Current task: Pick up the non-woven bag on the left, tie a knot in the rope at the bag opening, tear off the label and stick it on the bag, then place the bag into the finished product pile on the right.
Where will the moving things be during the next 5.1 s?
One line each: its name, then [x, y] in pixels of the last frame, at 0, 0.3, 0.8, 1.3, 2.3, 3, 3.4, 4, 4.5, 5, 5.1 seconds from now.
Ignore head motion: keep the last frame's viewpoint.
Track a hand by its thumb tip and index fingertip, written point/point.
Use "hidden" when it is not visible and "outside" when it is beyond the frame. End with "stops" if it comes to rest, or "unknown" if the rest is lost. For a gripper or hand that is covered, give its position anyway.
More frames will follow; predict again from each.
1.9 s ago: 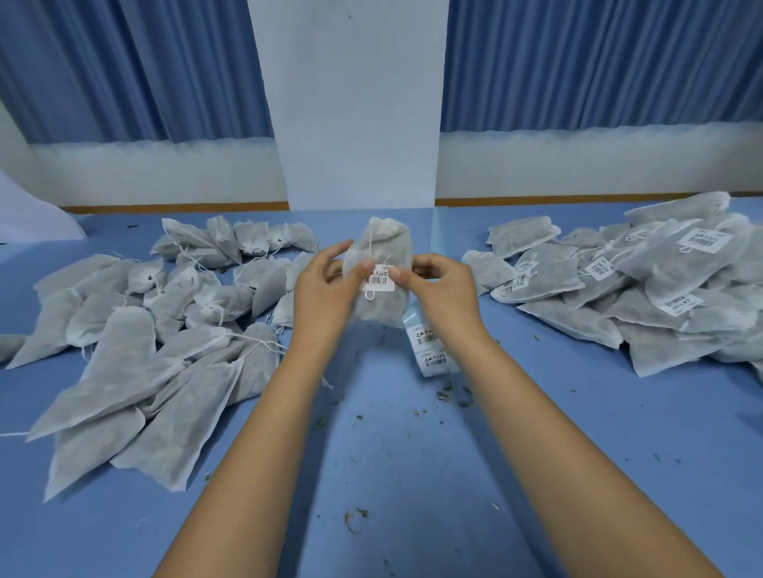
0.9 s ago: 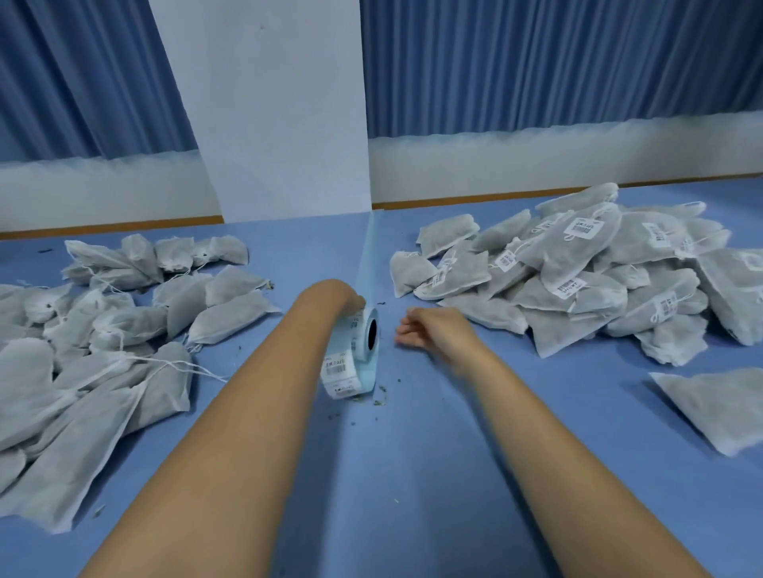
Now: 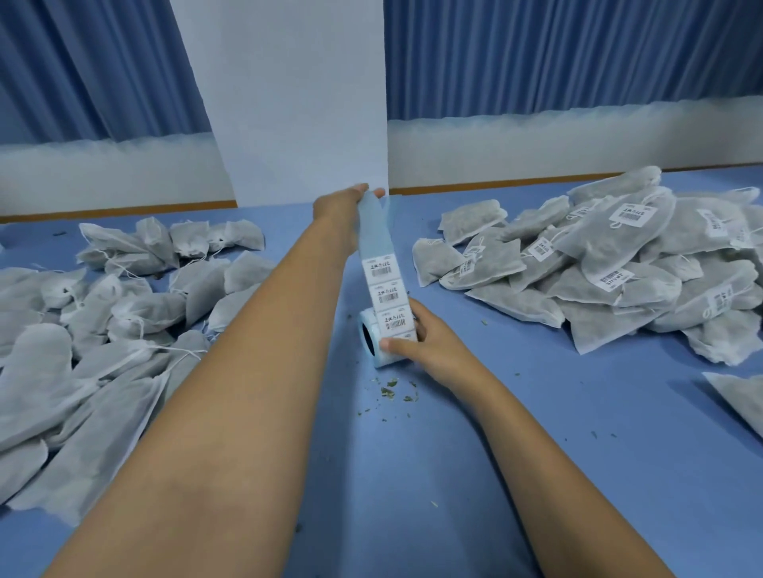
white non-woven drawstring bag: [230, 307] [230, 307] [230, 307] [230, 307] [284, 261] [309, 334] [306, 329] [317, 356] [323, 362] stops
roll of barcode labels: [386, 335] [390, 331] [389, 338] [390, 334] [348, 338] stops
left hand: [365, 188]/[369, 190] [368, 240]/[364, 266] [368, 284]/[397, 281] [352, 283]/[361, 264] [286, 274]/[253, 267] [293, 291]/[243, 272] [347, 306]/[348, 314] [340, 312]/[346, 320] [351, 322]/[354, 318] [350, 311]/[352, 314] [343, 304]/[344, 310]
right hand: [382, 340]/[379, 304] [381, 334]/[386, 309] [371, 350]/[395, 297] [380, 337]/[408, 286] [324, 347]/[311, 319] [335, 326]/[328, 340] [351, 319]/[345, 340] [380, 302]/[373, 307] [361, 304]/[355, 311] [363, 305]/[358, 309] [355, 312]/[350, 318]

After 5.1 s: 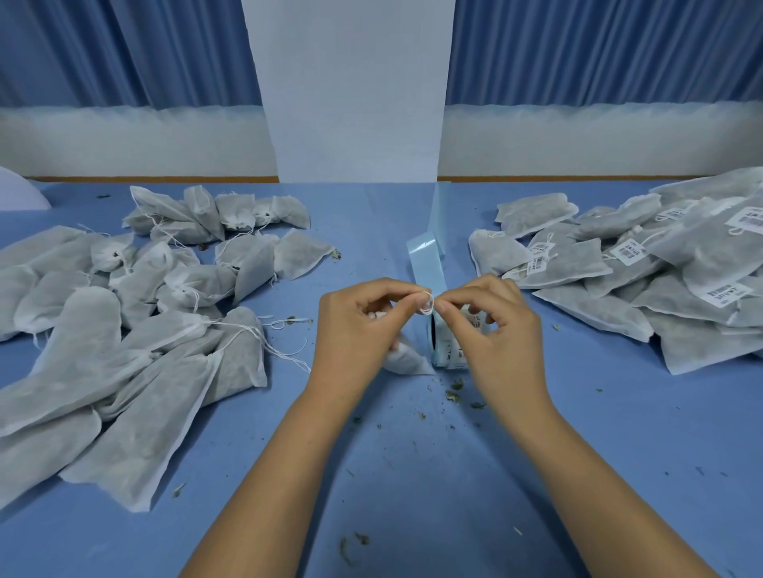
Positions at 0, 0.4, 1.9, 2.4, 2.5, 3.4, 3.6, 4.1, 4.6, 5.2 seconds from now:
white non-woven drawstring bag: [404, 356] [403, 358] [400, 359] [402, 359] [402, 359] [402, 360] [408, 353] [375, 328] [361, 306] [399, 298]
roll of barcode labels: [452, 340] [452, 340] [452, 340] [452, 340] [452, 340] [452, 340] [452, 340] [452, 340] [452, 340] [459, 354]
left hand: [424, 295]/[429, 302] [422, 294]/[429, 307] [429, 303]/[433, 308] [427, 298]/[429, 308] [430, 302]/[434, 313] [432, 309]/[436, 312] [434, 359]/[431, 348] [342, 262]/[356, 281] [378, 289]/[344, 222] [429, 327]/[423, 307]
right hand: [434, 304]/[429, 310] [453, 295]/[450, 303] [447, 299]/[446, 310] [432, 302]/[435, 310] [441, 300]/[442, 310] [501, 278]/[491, 283] [525, 274]/[514, 278] [412, 325]/[404, 333] [463, 288]/[467, 291] [445, 360]/[446, 331]

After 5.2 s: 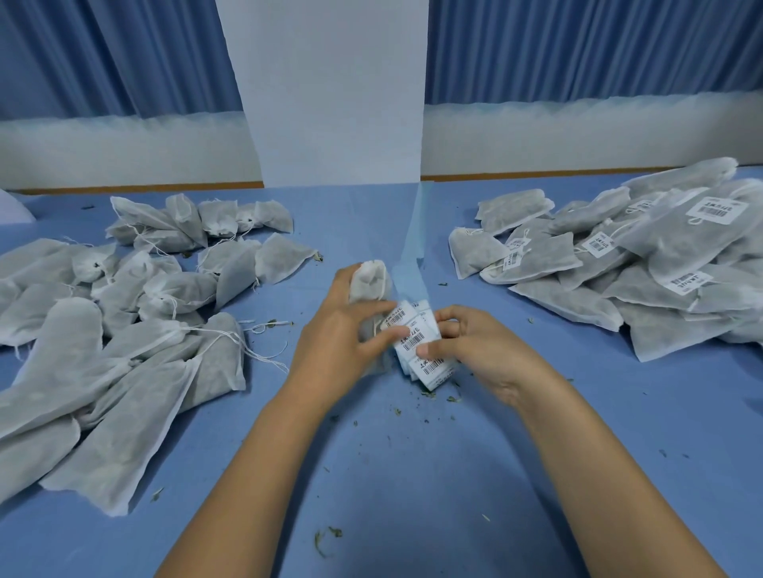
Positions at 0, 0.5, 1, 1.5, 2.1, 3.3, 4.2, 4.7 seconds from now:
white non-woven drawstring bag: [371, 298] [379, 303] [385, 300] [308, 269] [372, 280] [365, 298] [393, 316] [381, 318]
roll of barcode labels: [424, 349] [426, 349] [422, 348] [423, 332] [435, 367] stops
white barcode label: [398, 317] [410, 323] [413, 321] [349, 266] [410, 298] [372, 286] [395, 307] [387, 308]
left hand: [402, 324]/[397, 305] [402, 318]/[408, 313] [399, 317]/[409, 314] [328, 270]/[328, 251] [400, 298]/[395, 267] [376, 291]/[382, 248] [404, 307]/[415, 263] [382, 284]/[387, 255]
right hand: [418, 356]/[420, 328] [415, 339]/[418, 328] [413, 332]/[420, 329] [424, 302]/[429, 320] [416, 289]/[416, 314] [398, 316]/[381, 298] [396, 297]/[403, 303] [389, 308]/[393, 301]

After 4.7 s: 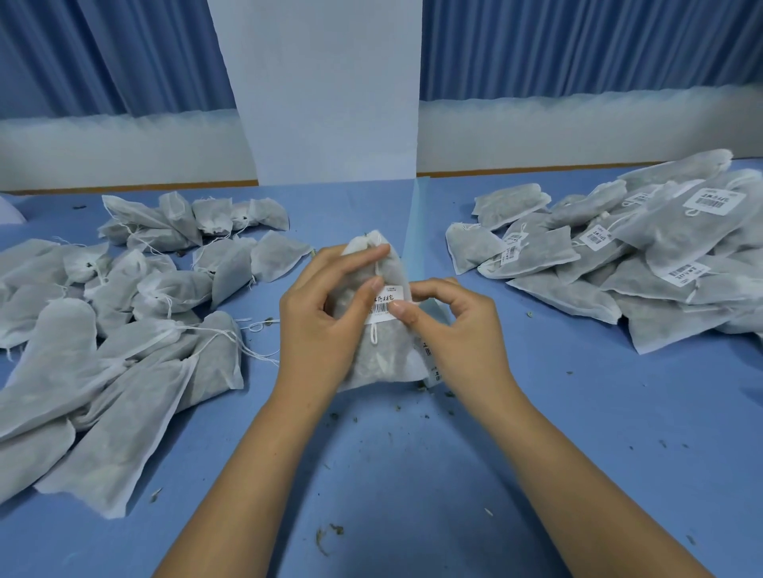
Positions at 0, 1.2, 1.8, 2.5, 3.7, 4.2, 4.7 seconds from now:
white non-woven drawstring bag: [379, 315] [530, 182] stops
white non-woven drawstring bag: [216, 356] [216, 356] [216, 356] [312, 305] [353, 323] [369, 343] [375, 348]
white barcode label: [385, 304] hidden [534, 178] stops
left hand: [380, 278]/[386, 248] [510, 241]/[523, 226] [287, 323]/[264, 302] [301, 331]/[289, 284] [382, 299]/[377, 311] [387, 288]/[397, 262] [410, 311]/[413, 310]
right hand: [388, 303]/[392, 296] [553, 276]/[540, 278] [398, 327]/[384, 323] [345, 336]/[334, 293] [432, 273]/[422, 279] [416, 297]/[412, 300] [413, 298]/[413, 301]

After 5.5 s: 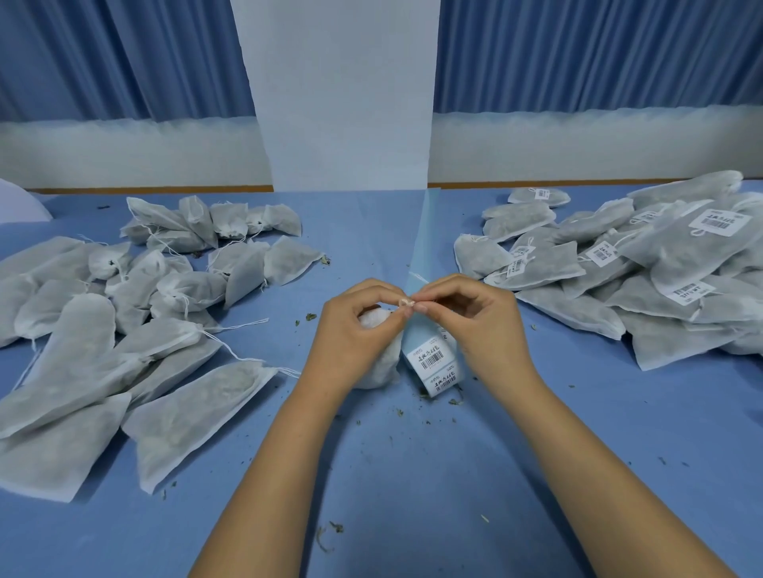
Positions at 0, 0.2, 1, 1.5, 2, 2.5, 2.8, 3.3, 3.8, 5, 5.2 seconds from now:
white non-woven drawstring bag: [380, 352] [380, 351] [376, 348] [377, 360] [379, 366] [381, 376] [381, 373] [359, 382] [360, 342] [388, 347] [372, 321]
left hand: [407, 309]/[415, 310] [408, 306]/[412, 306] [399, 297]/[402, 297] [412, 306]/[414, 314] [410, 298]/[415, 305] [416, 306]/[422, 316] [410, 301]/[416, 311] [413, 331]/[412, 331] [349, 287]/[346, 297] [397, 332]/[410, 272] [372, 311]/[382, 300]
right hand: [415, 306]/[414, 302] [416, 306]/[418, 304] [407, 316]/[408, 321] [421, 298]/[421, 306] [420, 302]/[420, 313] [421, 296]/[416, 302] [416, 296]/[418, 297] [468, 274]/[463, 281] [382, 324]/[382, 332] [425, 326]/[383, 301] [434, 303]/[441, 290]

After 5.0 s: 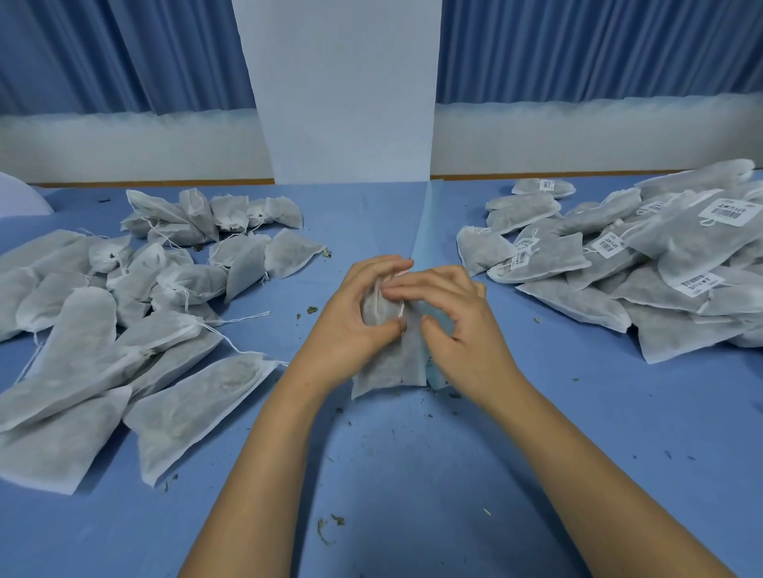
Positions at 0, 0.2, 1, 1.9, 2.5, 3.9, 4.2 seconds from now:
white non-woven drawstring bag: [390, 340] [373, 314] [394, 300] [363, 318] [398, 330] [409, 337] [392, 327]
roll of barcode labels: [436, 364] [436, 364] [432, 335] [441, 322] [452, 354] stops
white barcode label: hidden hidden [419, 320] [366, 259] [427, 295] [401, 301] [399, 302]
left hand: [398, 324]/[412, 264] [373, 303]/[383, 293] [425, 331]/[417, 301] [347, 265]/[360, 278] [406, 288]/[410, 273] [418, 299]/[419, 251] [404, 306]/[411, 248]
right hand: [427, 318]/[384, 293] [436, 295]/[443, 282] [424, 314]/[455, 311] [442, 307]/[473, 305] [438, 278]/[441, 259] [417, 303]/[414, 290] [432, 291]/[422, 272]

